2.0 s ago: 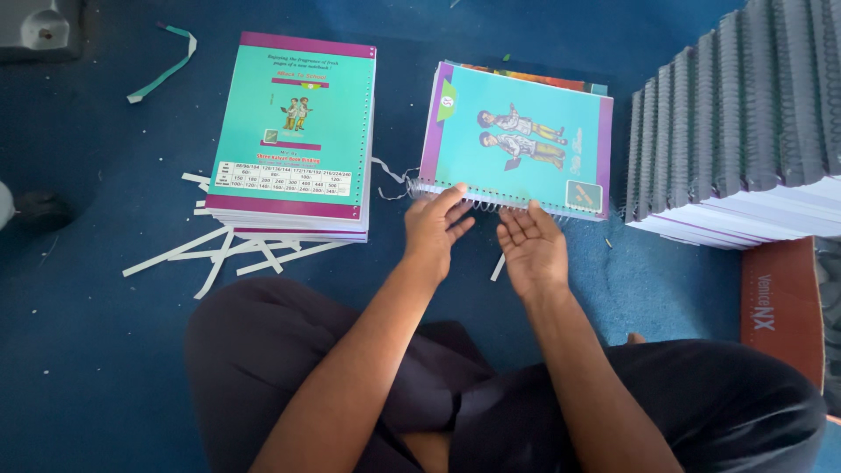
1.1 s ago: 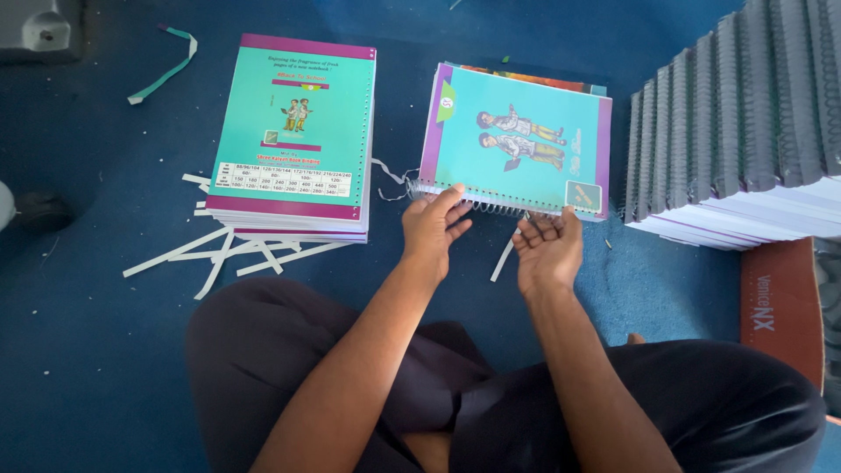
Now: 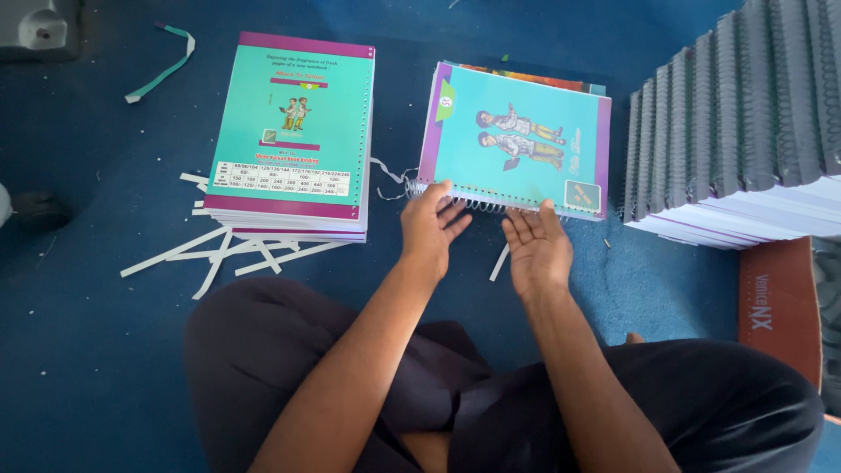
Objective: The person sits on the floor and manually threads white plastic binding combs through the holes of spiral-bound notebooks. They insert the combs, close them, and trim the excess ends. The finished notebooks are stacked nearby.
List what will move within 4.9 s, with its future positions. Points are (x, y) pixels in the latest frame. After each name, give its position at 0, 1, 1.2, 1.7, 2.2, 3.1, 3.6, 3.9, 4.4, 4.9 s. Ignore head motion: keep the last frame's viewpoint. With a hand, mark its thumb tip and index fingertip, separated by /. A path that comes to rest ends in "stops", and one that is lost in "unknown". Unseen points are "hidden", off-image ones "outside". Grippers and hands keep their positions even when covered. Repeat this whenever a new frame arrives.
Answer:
right hand: (551, 203)/(532, 200) (515, 219)/(519, 213) (513, 218)/(518, 211) (523, 222)/(522, 206) (527, 201)/(518, 202) (523, 201)/(517, 199) (545, 202)/(525, 200) (579, 213)/(556, 205) (578, 203)/(550, 212) (580, 203)/(550, 211)

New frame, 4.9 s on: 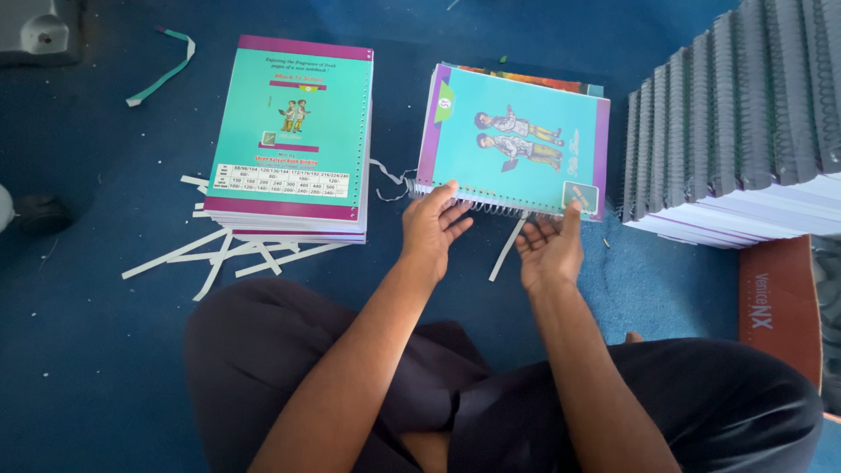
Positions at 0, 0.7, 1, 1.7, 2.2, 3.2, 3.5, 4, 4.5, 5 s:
right hand: (578, 204)/(549, 212) (532, 203)/(530, 199) (540, 194)/(523, 206) (517, 200)/(510, 201) (511, 207)/(505, 200) (530, 202)/(514, 200) (533, 205)/(522, 201) (540, 200)/(520, 209) (533, 203)/(524, 200) (546, 201)/(528, 205)

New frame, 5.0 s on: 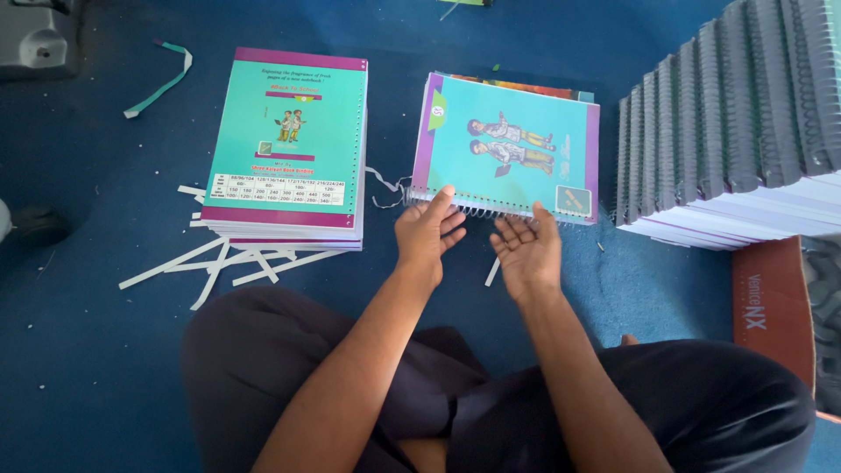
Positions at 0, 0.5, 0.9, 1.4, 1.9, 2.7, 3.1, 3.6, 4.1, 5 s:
left hand: (449, 191)/(448, 202) (455, 197)/(454, 194) (453, 189)/(450, 201) (432, 214)/(434, 210) (430, 208)/(436, 197) (437, 187)/(438, 205) (440, 201)/(441, 195) (442, 189)/(441, 205) (456, 202)/(454, 200) (453, 203)/(451, 199)
right hand: (540, 206)/(522, 210) (548, 205)/(530, 212) (549, 210)/(531, 211) (545, 202)/(527, 210) (493, 213)/(484, 203) (493, 215)/(495, 208) (499, 210)/(493, 211) (497, 216)/(503, 202) (505, 205)/(500, 211) (525, 203)/(511, 214)

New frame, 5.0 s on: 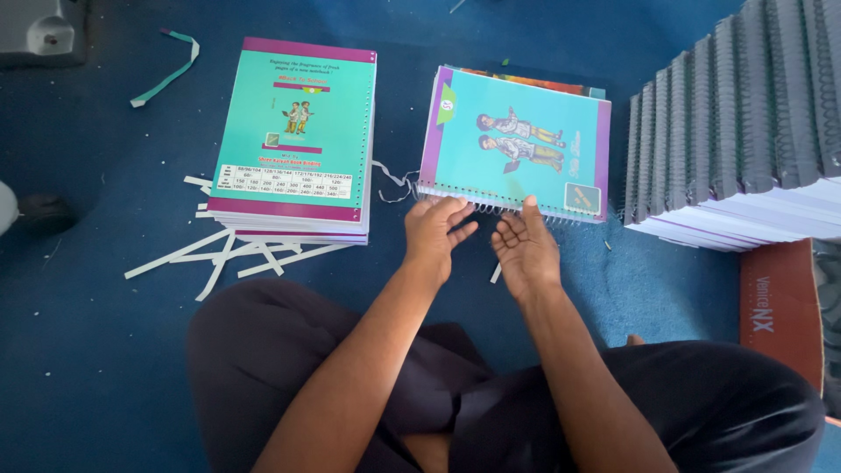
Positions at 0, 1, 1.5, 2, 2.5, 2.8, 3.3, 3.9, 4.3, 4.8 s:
right hand: (533, 199)/(518, 209) (573, 209)/(533, 215) (588, 214)/(565, 210) (590, 214)/(561, 215) (586, 219)/(560, 208) (587, 210)/(556, 210) (524, 214)/(518, 204) (525, 199)/(514, 204) (509, 210)/(515, 200) (523, 201)/(514, 204)

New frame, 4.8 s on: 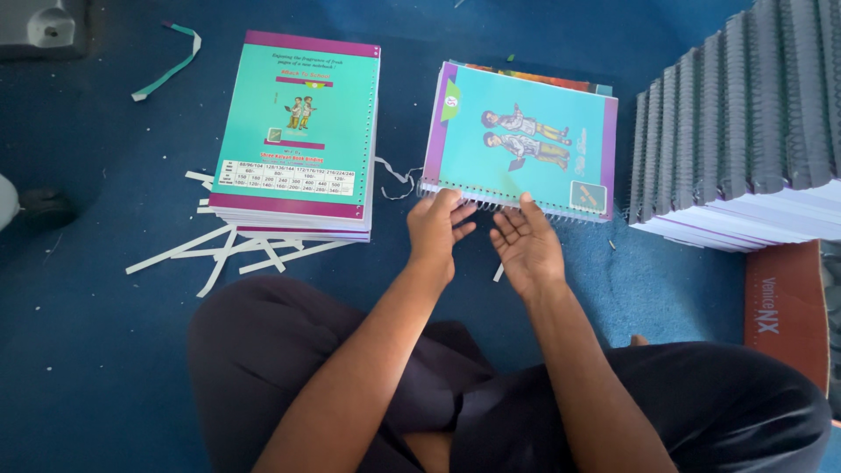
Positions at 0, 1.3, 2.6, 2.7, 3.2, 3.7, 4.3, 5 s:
right hand: (526, 197)/(516, 200) (536, 201)/(522, 202) (592, 218)/(575, 206) (593, 214)/(576, 206) (595, 214)/(573, 213) (590, 204)/(555, 204) (574, 194)/(555, 206) (514, 209)/(518, 199)

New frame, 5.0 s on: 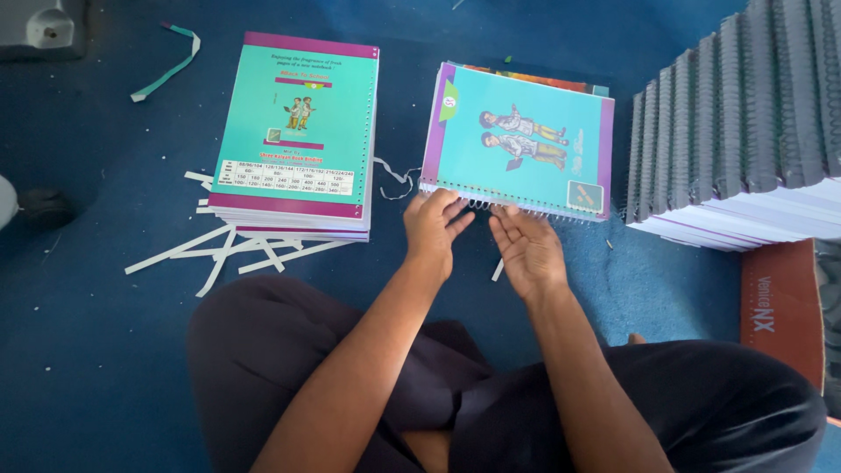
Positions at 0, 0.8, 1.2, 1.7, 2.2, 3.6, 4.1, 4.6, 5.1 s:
left hand: (451, 190)/(452, 185) (458, 184)/(455, 199) (450, 186)/(451, 187) (454, 180)/(455, 193) (445, 183)/(450, 182) (468, 185)/(465, 193) (465, 184)/(464, 188) stops
right hand: (513, 209)/(517, 199) (502, 208)/(508, 193) (508, 201)/(506, 202) (512, 207)/(511, 197) (514, 199)/(507, 201) (541, 202)/(526, 199) (549, 200)/(533, 204) (602, 225)/(595, 220) (610, 211)/(594, 215)

